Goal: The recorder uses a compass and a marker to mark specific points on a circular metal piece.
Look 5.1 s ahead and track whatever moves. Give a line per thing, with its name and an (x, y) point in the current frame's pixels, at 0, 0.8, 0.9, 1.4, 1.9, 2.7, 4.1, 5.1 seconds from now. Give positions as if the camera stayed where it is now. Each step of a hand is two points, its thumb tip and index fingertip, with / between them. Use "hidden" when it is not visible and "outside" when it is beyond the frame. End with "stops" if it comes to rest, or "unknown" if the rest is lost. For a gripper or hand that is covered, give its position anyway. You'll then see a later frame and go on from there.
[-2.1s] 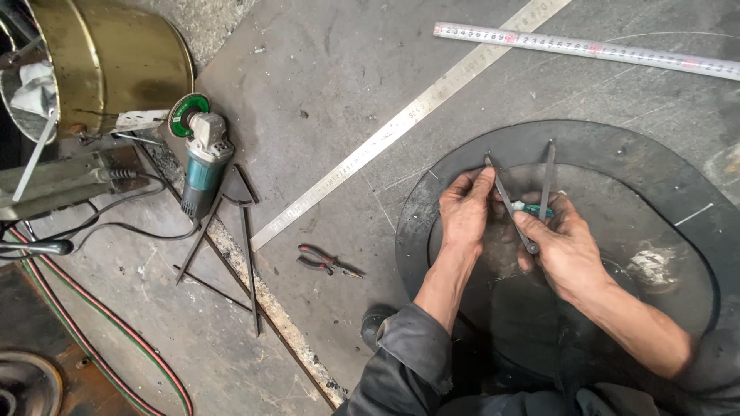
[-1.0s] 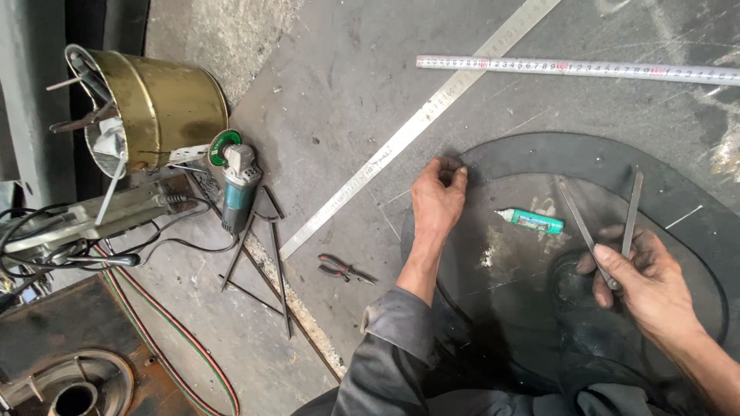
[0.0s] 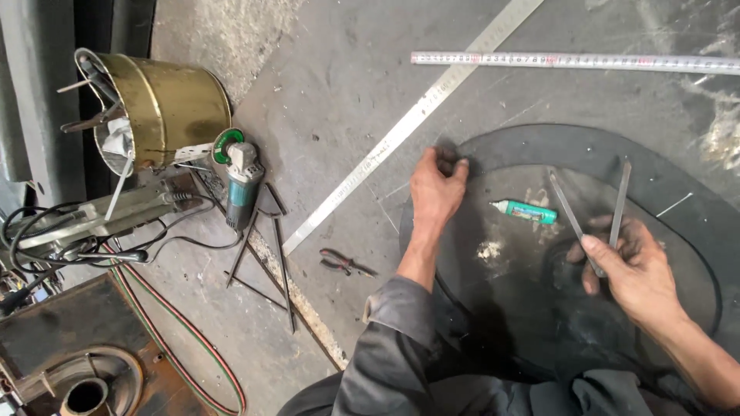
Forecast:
metal divider compass: (598, 240) (591, 248) (592, 250) (565, 219) (545, 198) (468, 153) (477, 152) (454, 205)
large dark flat ring: (557, 146) (559, 159) (560, 162) (536, 169) (526, 190) (569, 150) (557, 141) (583, 174)
left hand: (465, 165)/(450, 163) (513, 159)/(485, 163) (514, 160)/(492, 165) (502, 166)/(482, 167) (491, 190)/(486, 199) (464, 139)/(474, 154) (487, 140)/(484, 142) (466, 208)/(432, 191)

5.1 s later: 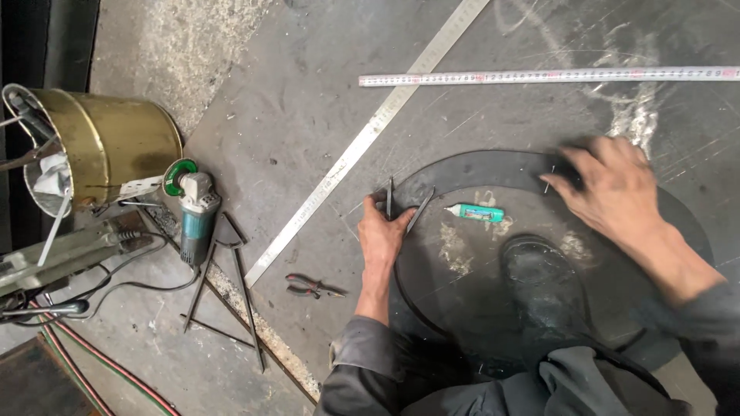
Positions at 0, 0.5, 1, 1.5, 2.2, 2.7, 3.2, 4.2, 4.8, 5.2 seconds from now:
metal divider compass: (402, 210) (403, 213) (403, 211) (404, 212) (402, 215) (398, 217) (386, 262) (422, 220) (421, 217) (418, 215)
large dark flat ring: (509, 169) (502, 168) (499, 168) (502, 170) (529, 176) (519, 178) (491, 175) (509, 179) (506, 178) (537, 160)
left hand: (413, 211)/(381, 198) (415, 212)/(380, 199) (415, 211)/(380, 199) (416, 211)/(382, 200) (416, 216)/(382, 197) (409, 221)/(369, 203) (392, 262)/(371, 258) (421, 211)/(416, 224) stops
right hand: (545, 185)/(567, 152) (527, 169)/(545, 164) (525, 174)/(546, 168) (526, 170)/(549, 169) (630, 238)/(675, 209) (625, 231)/(675, 211) (526, 185)/(531, 163) (518, 176)/(534, 169) (516, 173)/(535, 169) (576, 152)/(591, 156)

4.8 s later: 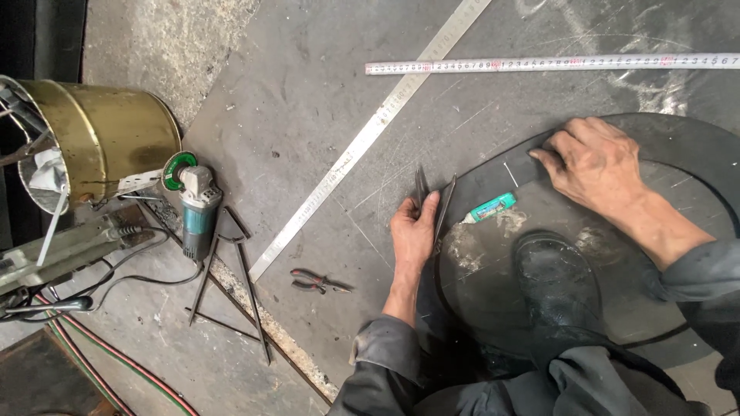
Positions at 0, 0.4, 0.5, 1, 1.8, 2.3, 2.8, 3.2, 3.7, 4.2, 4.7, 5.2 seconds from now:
metal divider compass: (435, 205) (431, 202) (432, 201) (431, 201) (434, 200) (430, 200) (425, 197) (426, 193) (459, 177) (451, 208) (459, 235) (491, 222)
large dark flat ring: (526, 162) (560, 141) (573, 137) (578, 140) (578, 139) (584, 134) (612, 127) (618, 125) (676, 116) (657, 140) (652, 132) (632, 137)
left hand: (433, 194)/(430, 212) (432, 193)/(430, 207) (432, 193)/(428, 208) (431, 192)/(428, 206) (433, 189)/(428, 209) (429, 190)/(427, 206) (424, 189)/(423, 205) (426, 187)/(423, 207) (464, 171)/(447, 176) (462, 216)/(431, 191) (476, 235)/(448, 234) (511, 219)/(481, 227)
right hand: (537, 156)/(558, 151) (603, 131)/(620, 135) (640, 123)/(659, 130) (604, 134)/(624, 136) (606, 132)/(625, 138) (630, 121)/(647, 126) (667, 131)/(681, 131) (668, 127)/(682, 129) outside (703, 210)/outside (681, 140)/(710, 116) (655, 133)/(680, 123)

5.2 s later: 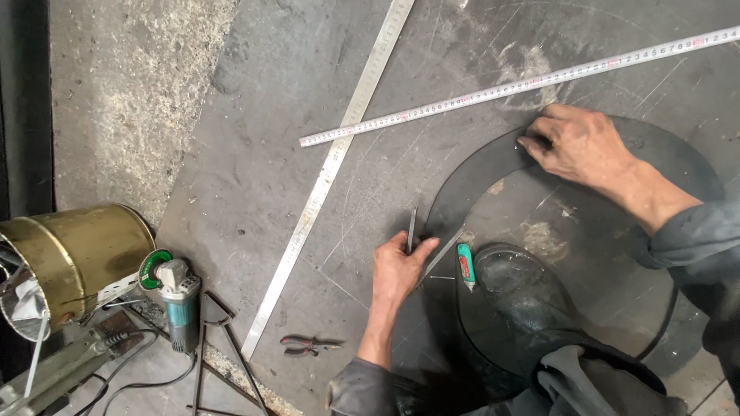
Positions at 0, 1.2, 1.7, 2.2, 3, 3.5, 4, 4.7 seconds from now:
metal divider compass: (421, 246) (441, 227) (439, 225) (449, 203) (450, 201) (452, 201) (456, 191) (445, 216)
large dark flat ring: (506, 153) (508, 153) (506, 149) (550, 132) (552, 129) (551, 130) (551, 131) (542, 144)
left hand: (435, 240)/(414, 252) (454, 217)/(435, 231) (452, 215)/(432, 229) (464, 203)/(431, 189) (467, 201)/(430, 183) (468, 201)/(430, 183) (473, 192)/(436, 173) (450, 220)/(416, 208)
right hand: (524, 145)/(541, 134) (526, 141)/(542, 135) (523, 140)/(535, 134) (612, 118)/(615, 115) (579, 126)/(588, 124) (581, 123)/(590, 123) (576, 127)/(588, 129) (634, 210)/(690, 182)

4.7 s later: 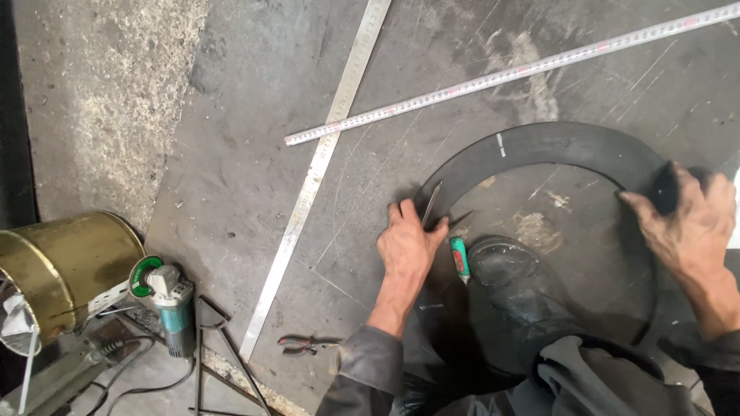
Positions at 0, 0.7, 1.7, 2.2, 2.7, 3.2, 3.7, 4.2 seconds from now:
metal divider compass: (439, 217) (413, 261) (426, 222) (444, 204) (445, 214) (415, 259) stops
large dark flat ring: (538, 142) (469, 179) (461, 175) (465, 168) (483, 161) (491, 179) (483, 186) (482, 184)
left hand: (445, 221)/(410, 210) (420, 252)/(398, 264) (437, 221)/(411, 220) (459, 211)/(419, 186) (453, 214)/(419, 197) (427, 262)/(390, 259) (427, 260)/(388, 251) (426, 258)/(388, 250)
right hand: (630, 208)/(687, 179) (484, 179)/(495, 165) (474, 170)/(487, 164) (479, 170)/(489, 164) (517, 155)/(524, 151) (516, 177)/(529, 172) (505, 176)/(520, 173) (504, 179)/(519, 176)

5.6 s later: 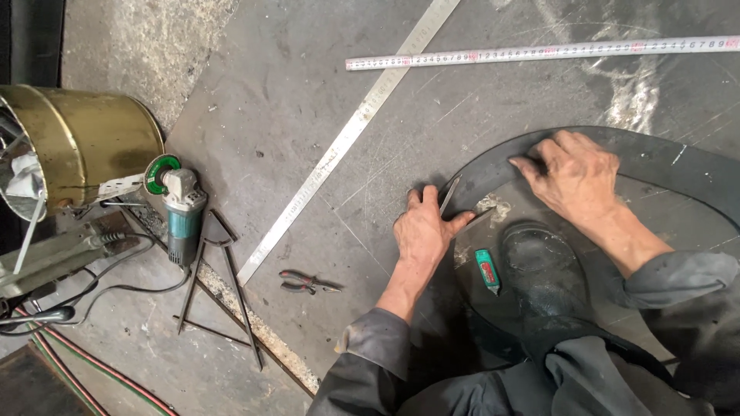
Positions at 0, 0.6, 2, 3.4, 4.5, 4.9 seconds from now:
metal divider compass: (457, 210) (468, 196) (438, 242) (457, 213) (484, 200) (463, 207)
large dark flat ring: (505, 161) (504, 160) (551, 157) (497, 178) (566, 139) (554, 141)
left hand: (473, 216)/(433, 198) (483, 206)/(445, 182) (454, 249)/(417, 241) (475, 220)/(441, 211) (490, 204)/(462, 174) (470, 216)/(443, 192)
right hand: (517, 160)/(539, 156) (516, 163)/(536, 159) (576, 175)/(601, 143) (513, 171)/(530, 169) (629, 141)/(642, 140) (588, 137)/(609, 137)

